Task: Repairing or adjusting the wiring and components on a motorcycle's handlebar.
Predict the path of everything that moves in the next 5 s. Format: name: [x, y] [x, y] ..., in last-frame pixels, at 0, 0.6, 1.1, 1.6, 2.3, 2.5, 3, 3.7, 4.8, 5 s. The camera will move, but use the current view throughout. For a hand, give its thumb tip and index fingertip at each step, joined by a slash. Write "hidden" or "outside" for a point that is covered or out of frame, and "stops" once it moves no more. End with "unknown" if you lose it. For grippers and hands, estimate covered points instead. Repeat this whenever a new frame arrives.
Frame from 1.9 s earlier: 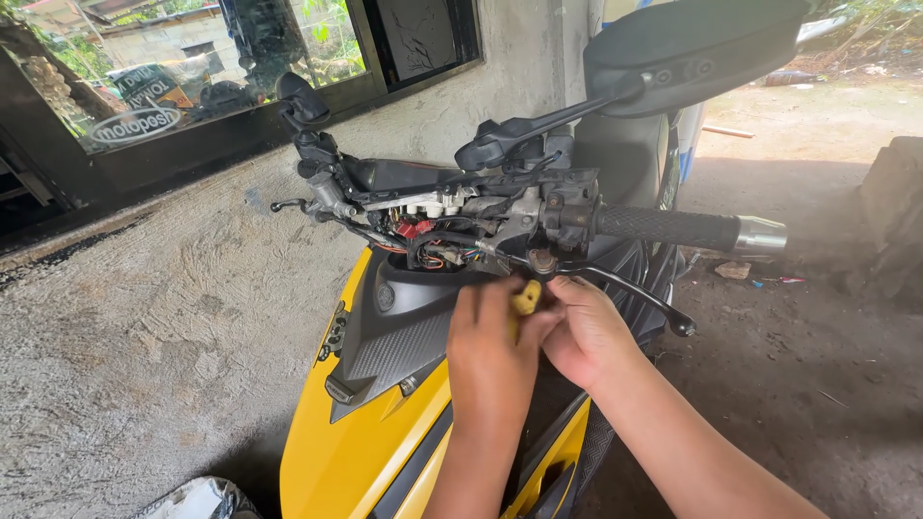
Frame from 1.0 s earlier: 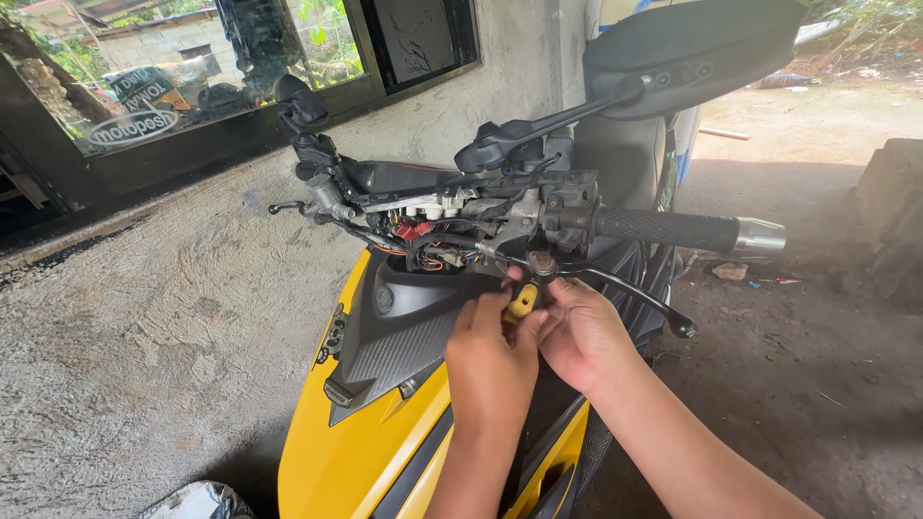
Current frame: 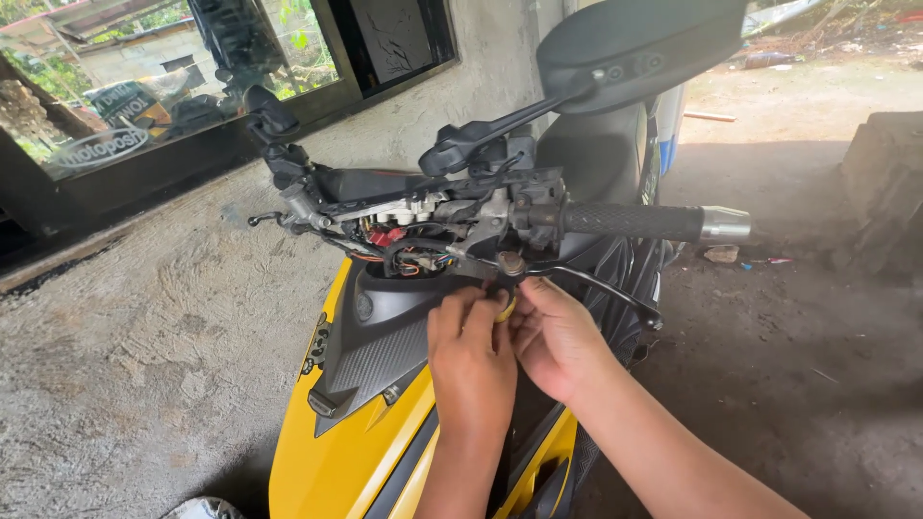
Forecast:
left hand: [501, 322]/[501, 299] [499, 329]/[503, 300] [498, 298]/[486, 298] [516, 311]/[492, 300] [518, 315]/[482, 293] [504, 303]/[482, 304] [516, 315]/[482, 294] [515, 321]/[495, 311] [503, 315]/[491, 302] [506, 315]/[488, 297]
right hand: [526, 277]/[514, 277] [519, 283]/[507, 277] [554, 276]/[562, 239] [533, 282]/[522, 280] [532, 288]/[521, 285] [531, 292]/[525, 286] [528, 292]/[519, 289] stops

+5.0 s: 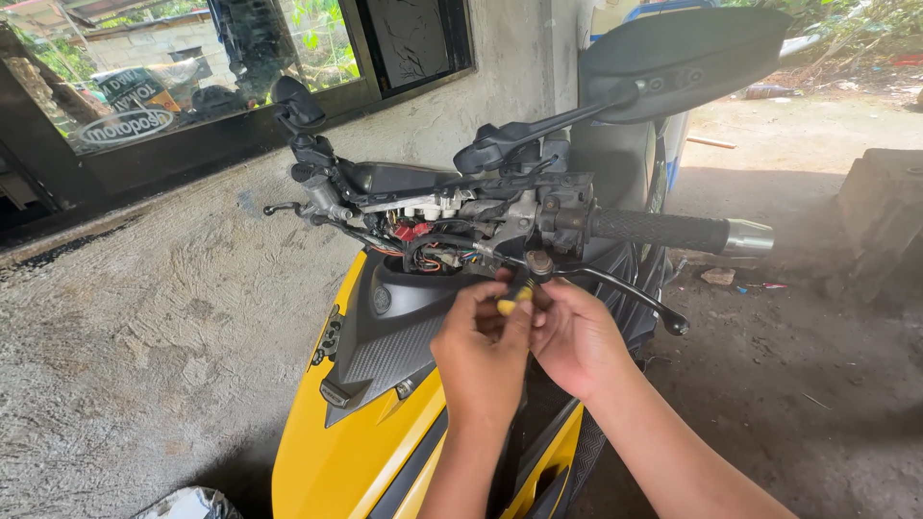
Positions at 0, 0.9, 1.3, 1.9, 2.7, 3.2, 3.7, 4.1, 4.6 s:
yellow and black screwdriver: [516, 294] [520, 297] [516, 298] [556, 332] [609, 316] [612, 316] [614, 313] stops
left hand: [522, 304]/[504, 286] [511, 298]/[495, 290] [528, 309]/[501, 282] [523, 297]/[501, 268] [550, 255]/[535, 252] [547, 251]/[536, 247] [543, 252]/[529, 261] [537, 253]/[527, 270] [527, 265]/[522, 264]
right hand: [545, 283]/[532, 277] [537, 285]/[528, 280] [543, 280]/[541, 277] [562, 300]/[542, 298] [588, 286]/[591, 244] [590, 285]/[589, 244] [592, 283]/[594, 243] stops

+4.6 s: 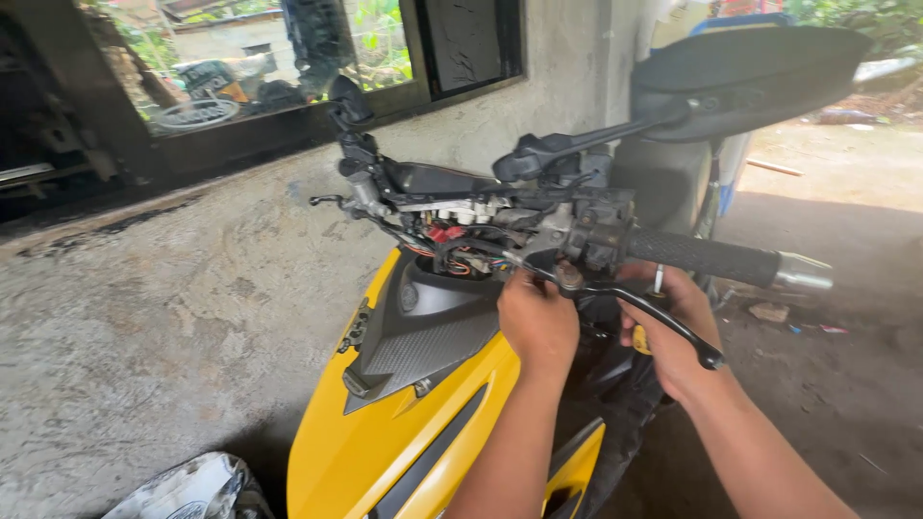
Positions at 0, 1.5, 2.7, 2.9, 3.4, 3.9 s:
yellow and black screwdriver: [645, 330] [637, 312] [637, 308] [635, 310] stops
right hand: [624, 296]/[625, 267] [610, 277]/[609, 276] [614, 274]/[612, 266] [613, 275]/[610, 266] [610, 273]/[607, 270] [608, 274]/[605, 272]

